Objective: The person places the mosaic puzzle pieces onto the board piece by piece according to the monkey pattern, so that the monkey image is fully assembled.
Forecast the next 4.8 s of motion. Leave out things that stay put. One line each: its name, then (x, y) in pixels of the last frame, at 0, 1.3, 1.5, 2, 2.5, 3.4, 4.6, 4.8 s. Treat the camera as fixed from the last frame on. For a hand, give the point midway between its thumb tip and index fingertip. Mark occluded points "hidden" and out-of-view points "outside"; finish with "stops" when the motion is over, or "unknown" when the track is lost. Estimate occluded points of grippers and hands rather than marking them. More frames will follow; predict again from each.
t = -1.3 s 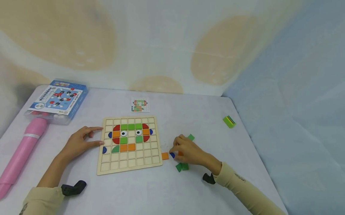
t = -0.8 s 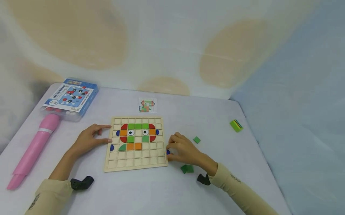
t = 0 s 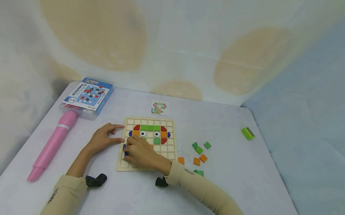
lime green square tile: (199, 150) (199, 150) (200, 150) (184, 146) (135, 155) stops
orange square tile: (203, 158) (203, 158) (203, 158) (203, 158) (203, 158) hidden (183, 153) (173, 153)
right hand: (125, 155) (193, 144) (201, 151) (185, 148) (137, 157) (172, 145) (183, 154) (173, 154)

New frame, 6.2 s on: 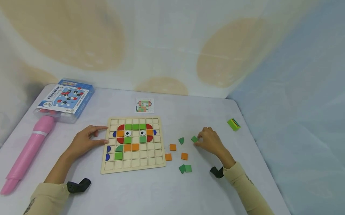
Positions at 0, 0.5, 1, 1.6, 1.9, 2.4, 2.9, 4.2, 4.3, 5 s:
orange square tile: (173, 147) (173, 147) (173, 147) (174, 147) (174, 147) (142, 152) (136, 155) stops
green square tile: (195, 139) (191, 140) (130, 155) (127, 155) stops
green quarter-circle tile: (181, 140) (181, 140) (181, 140) (181, 140) (181, 140) (181, 140) (181, 140) (181, 139) (181, 139) (145, 152)
right hand: (197, 142) (192, 141) (134, 155) (150, 148) (172, 149) (142, 152) (139, 155) (182, 141) (181, 141) (146, 154)

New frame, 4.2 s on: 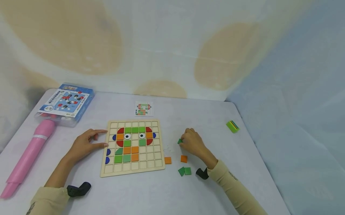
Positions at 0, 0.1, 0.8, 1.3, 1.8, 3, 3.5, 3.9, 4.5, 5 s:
green quarter-circle tile: (180, 142) (180, 141) (145, 154) (142, 156) stops
right hand: (181, 143) (181, 143) (145, 156) (142, 159) (166, 149) (184, 171) (179, 168) stops

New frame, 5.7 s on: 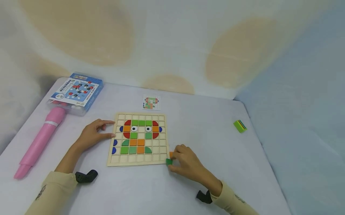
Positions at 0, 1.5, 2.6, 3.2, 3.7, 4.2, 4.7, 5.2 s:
green quarter-circle tile: (169, 161) (120, 171) (116, 158) stops
orange square tile: (188, 154) (188, 154) (188, 154) (189, 154) (189, 154) (132, 157) (124, 158) (123, 159)
right hand: (170, 164) (122, 172) (118, 159) (174, 147) (188, 155) (133, 157) (121, 158) (166, 158)

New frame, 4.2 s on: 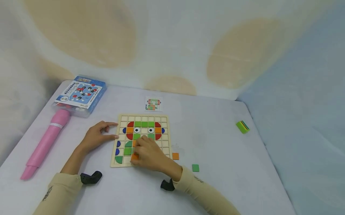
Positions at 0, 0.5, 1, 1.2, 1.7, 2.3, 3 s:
orange square tile: (135, 158) (127, 159) stops
green square tile: (196, 168) (196, 168) (196, 167) (196, 166) (188, 164) (134, 159) (135, 159)
right hand: (136, 158) (124, 159) (169, 159) (192, 168) (189, 166) (138, 160) (148, 155)

